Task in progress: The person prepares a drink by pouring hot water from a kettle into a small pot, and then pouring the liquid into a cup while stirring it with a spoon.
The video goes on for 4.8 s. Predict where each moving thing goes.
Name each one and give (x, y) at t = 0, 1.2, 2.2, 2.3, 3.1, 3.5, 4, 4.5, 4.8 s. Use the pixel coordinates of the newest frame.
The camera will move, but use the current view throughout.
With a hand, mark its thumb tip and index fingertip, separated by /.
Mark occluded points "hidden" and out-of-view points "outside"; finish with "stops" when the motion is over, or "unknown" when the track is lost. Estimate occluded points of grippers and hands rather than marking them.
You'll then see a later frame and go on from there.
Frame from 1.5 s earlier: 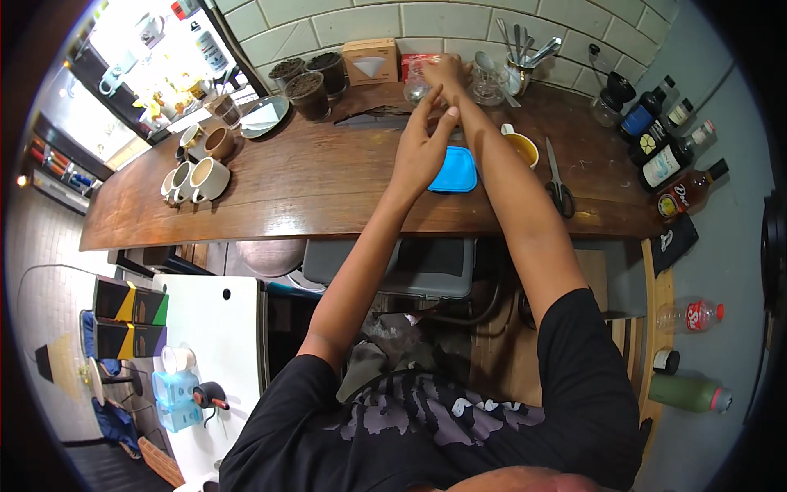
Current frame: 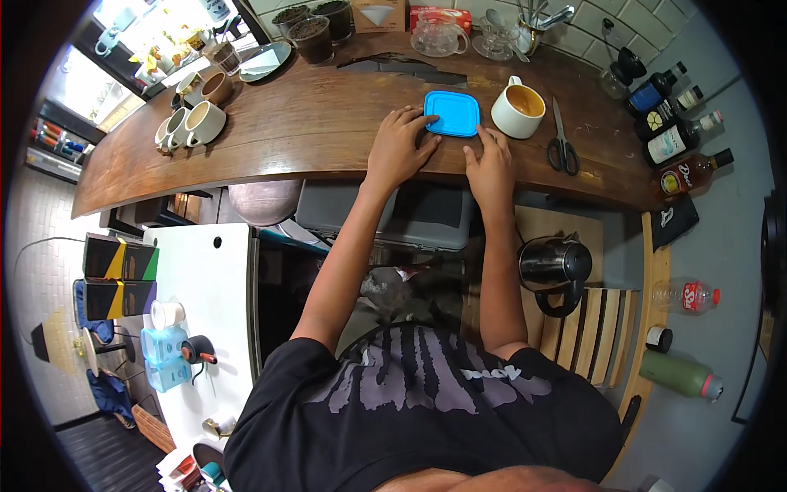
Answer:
white mug with gold handle: (221, 426) (221, 426) (221, 426) (221, 426) (221, 426) (221, 426) (242, 429) (246, 415) (246, 409)
metal teaspoon: hidden hidden hidden (422, 235) (203, 413) (202, 422) (216, 423) (235, 418) (233, 410)
small container with blue lid: (451, 113) (438, 108) (433, 130) stops
left hand: (437, 138)/(433, 117) (424, 130)/(422, 117) (397, 154)/(397, 146) (378, 228)/(380, 220) (224, 415)/(223, 410) (215, 431)/(205, 429) (250, 428)/(228, 422) (274, 418)/(232, 407) (274, 411)/(233, 402)
right hand: (469, 145)/(478, 127) (456, 132)/(456, 120) (470, 151)/(464, 129) (431, 187)/(410, 164) (202, 434)/(180, 403) (196, 421)/(197, 421) (215, 420)/(210, 422) (242, 414)/(232, 419) (243, 408)/(232, 411)

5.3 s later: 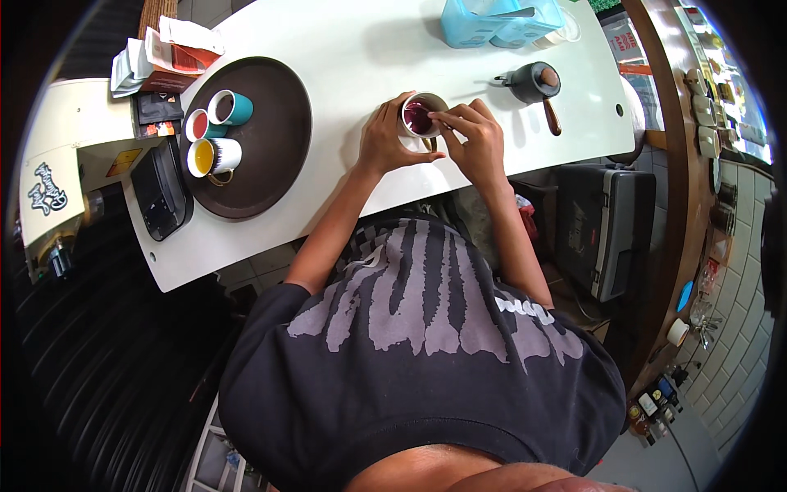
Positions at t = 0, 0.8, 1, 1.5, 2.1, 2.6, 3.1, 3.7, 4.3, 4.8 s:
white mug with gold handle: (422, 117) (454, 131) (463, 137) (472, 144) (467, 141) (467, 145) (469, 146) (469, 135) stops
metal teaspoon: (427, 114) (458, 129) (468, 137) (482, 139) stops
left hand: (445, 156)/(414, 93) (471, 170)/(446, 104) (478, 174)/(455, 109) (485, 179)/(464, 115) (481, 180)/(461, 115) (478, 185)/(461, 120) (481, 184)/(466, 121) (483, 163)/(461, 107) stops
right hand: (441, 129)/(432, 116) (469, 136)/(463, 125) (479, 142)/(474, 132) (487, 148)/(482, 138) (482, 146)/(476, 135) (488, 151)/(480, 140) (490, 150)/(483, 141) (489, 153)/(481, 142) (490, 152)/(485, 141) (485, 145)/(483, 136)

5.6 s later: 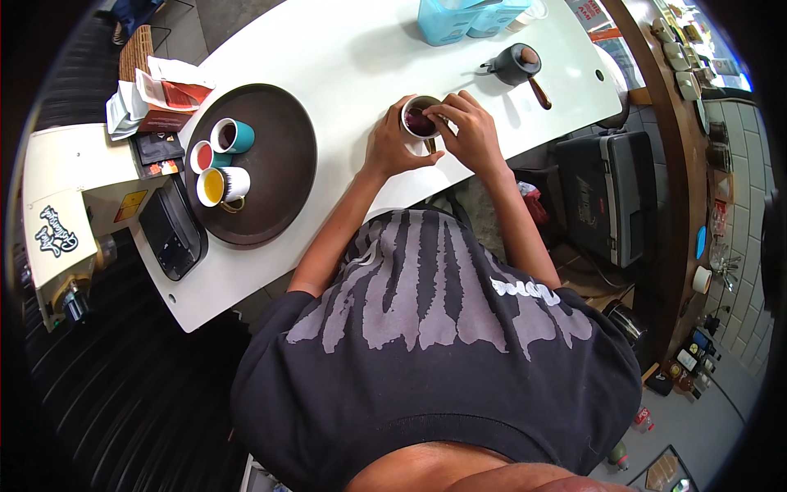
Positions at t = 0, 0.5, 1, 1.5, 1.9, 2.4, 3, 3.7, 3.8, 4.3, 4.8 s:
metal teaspoon: (425, 113) (425, 114) (426, 115) (422, 120) (426, 119) (424, 128) (428, 124) (426, 125) (424, 131) (428, 125) (431, 125)
right hand: (434, 120)/(429, 112) (432, 121)/(429, 112) (430, 126)/(427, 118) (428, 128)/(423, 120) (440, 130)/(427, 120) (442, 132)/(429, 122) (444, 131)/(432, 123) (437, 137)/(429, 128) (437, 137)/(429, 128) (441, 137)/(430, 126) (447, 134)/(436, 123)

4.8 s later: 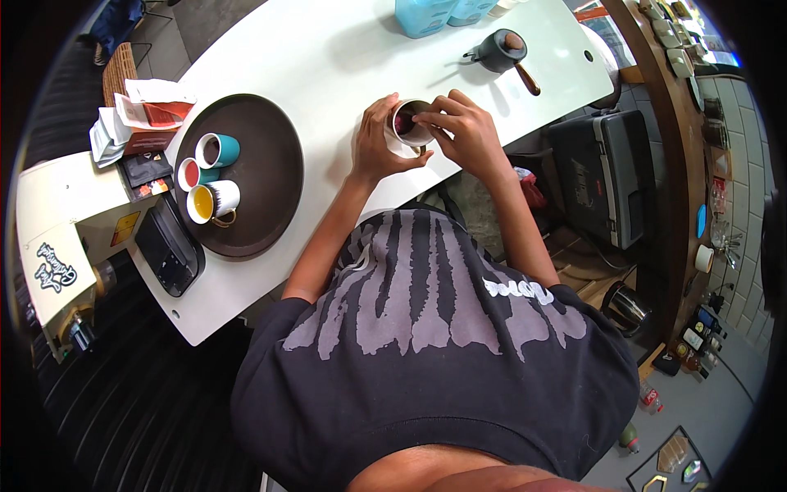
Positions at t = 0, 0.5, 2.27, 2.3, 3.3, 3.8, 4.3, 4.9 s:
white mug with gold handle: (411, 125) (405, 124) (407, 128) (407, 129) (413, 129) (407, 126) (403, 123) (392, 117)
metal teaspoon: (413, 119) (413, 125) (408, 135) (409, 133) (426, 125) (414, 125) (406, 130) (402, 120)
left hand: (431, 150)/(396, 99) (430, 146)/(389, 97) (431, 153)/(397, 103) (431, 153)/(395, 102) (431, 149)/(400, 101) (429, 147)/(395, 99) (420, 144)/(391, 98) (413, 142)/(379, 94)
right hand: (430, 127)/(419, 116) (432, 137)/(418, 126) (431, 146)/(414, 133) (432, 144)/(415, 133) (442, 134)/(432, 127) (431, 135)/(420, 128) (422, 133)/(412, 127) (416, 123)/(406, 118)

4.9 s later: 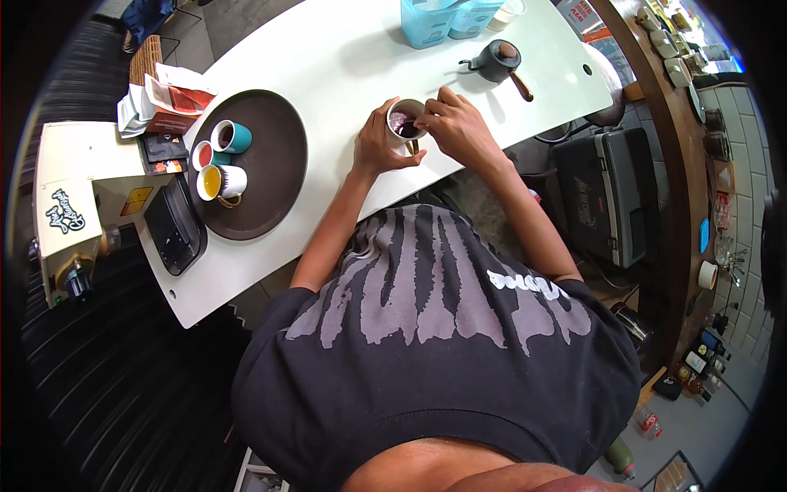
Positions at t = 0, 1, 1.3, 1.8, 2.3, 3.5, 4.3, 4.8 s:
white mug with gold handle: (406, 122) (393, 136) (394, 138) (386, 132) (410, 130) (417, 141) (417, 145) (418, 150)
metal teaspoon: (414, 124) (413, 117) (430, 105) (408, 120) (415, 115) (424, 136) stops
left hand: (424, 148)/(395, 99) (426, 154)/(377, 117) (437, 144)/(372, 122) (434, 142)/(366, 122) (424, 142)/(384, 119) (440, 152)/(400, 126) (438, 154)/(405, 124) (435, 163)/(407, 129)
right hand: (427, 128)/(419, 123) (430, 115)/(425, 110) (442, 105)/(438, 98) (419, 121)/(411, 117) (426, 118)/(419, 113) (438, 140)/(429, 135) stops

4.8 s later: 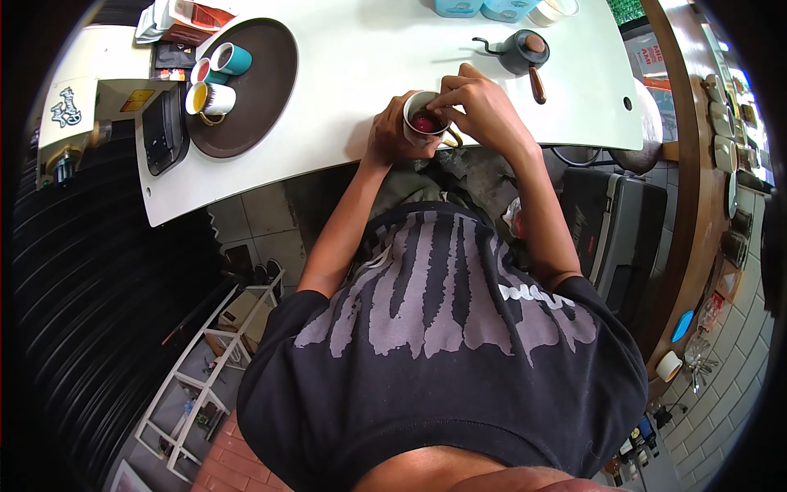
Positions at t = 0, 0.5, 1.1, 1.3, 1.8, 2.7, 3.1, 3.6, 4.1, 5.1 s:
white mug with gold handle: (424, 118) (423, 121) (423, 124) (421, 123) (420, 113) (413, 107) (405, 98) (398, 88) (389, 87) (420, 93)
metal teaspoon: (429, 109) (429, 117) (427, 117) (424, 120) (428, 106) (418, 110) (409, 95) (402, 85) (392, 88) (433, 89)
left hand: (438, 137)/(419, 93) (438, 142)/(416, 97) (436, 142)/(415, 99) (436, 141)/(415, 99) (440, 132)/(409, 89) (434, 123)/(399, 87) (429, 111)/(387, 81) (423, 101)/(376, 75) (416, 99)/(384, 68) (442, 112)/(405, 75)
right hand: (444, 113)/(433, 106) (444, 120)/(436, 117) (443, 121)/(434, 117) (442, 120)/(430, 111) (444, 116)/(431, 107) (434, 113)/(423, 105) (417, 105)/(414, 97) (405, 97)/(405, 90) (394, 89)/(399, 89) (449, 98)/(443, 88)

